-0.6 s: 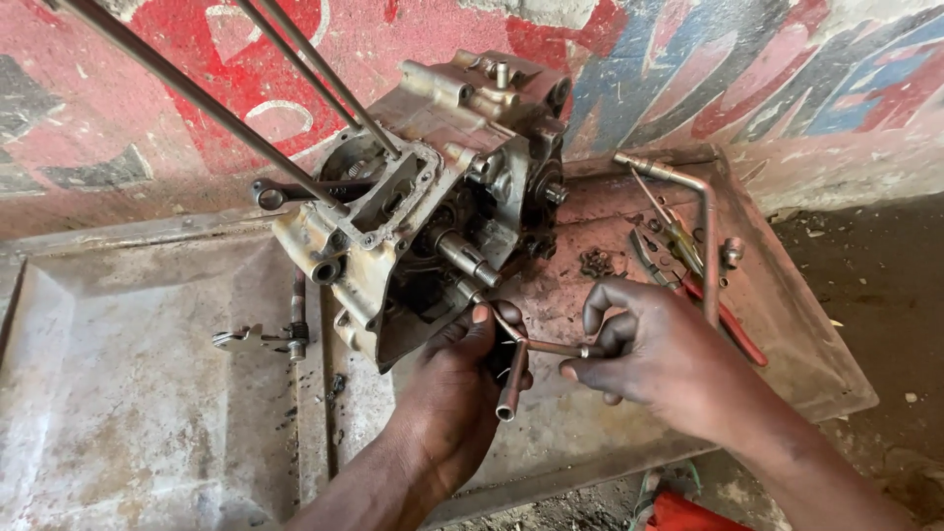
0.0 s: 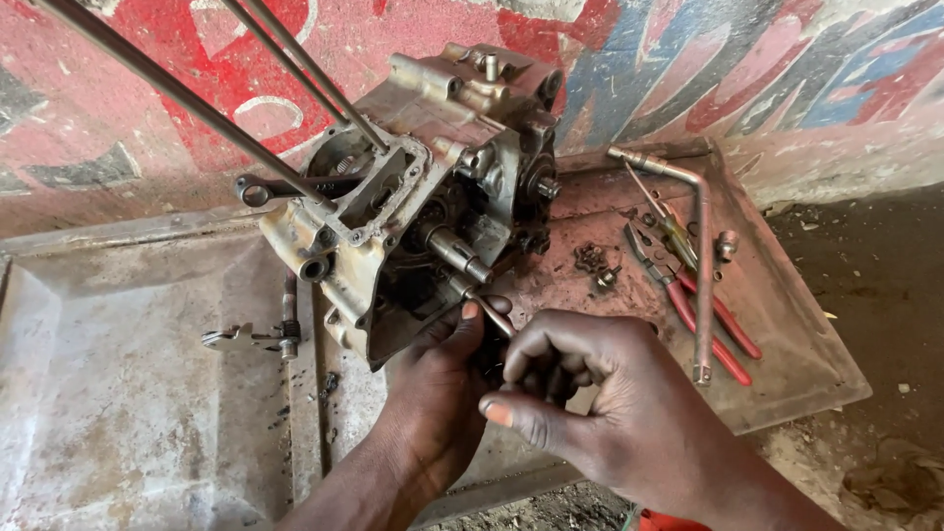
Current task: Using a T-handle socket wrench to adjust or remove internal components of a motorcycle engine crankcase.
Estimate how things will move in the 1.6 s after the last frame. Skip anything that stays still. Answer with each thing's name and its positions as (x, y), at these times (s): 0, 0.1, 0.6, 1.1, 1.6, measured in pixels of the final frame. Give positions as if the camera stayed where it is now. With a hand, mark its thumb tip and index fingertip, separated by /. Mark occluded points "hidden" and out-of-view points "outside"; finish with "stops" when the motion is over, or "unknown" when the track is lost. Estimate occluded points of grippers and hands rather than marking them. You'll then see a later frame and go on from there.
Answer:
left hand: (476, 306)/(498, 310) (473, 306)/(497, 309) (467, 302)/(492, 299) (472, 305)/(503, 284) (488, 301)/(499, 303)
right hand: (482, 406)/(504, 397) (469, 428)/(523, 428) (506, 393)/(506, 403) (508, 375)/(502, 378) (528, 376)/(547, 369)

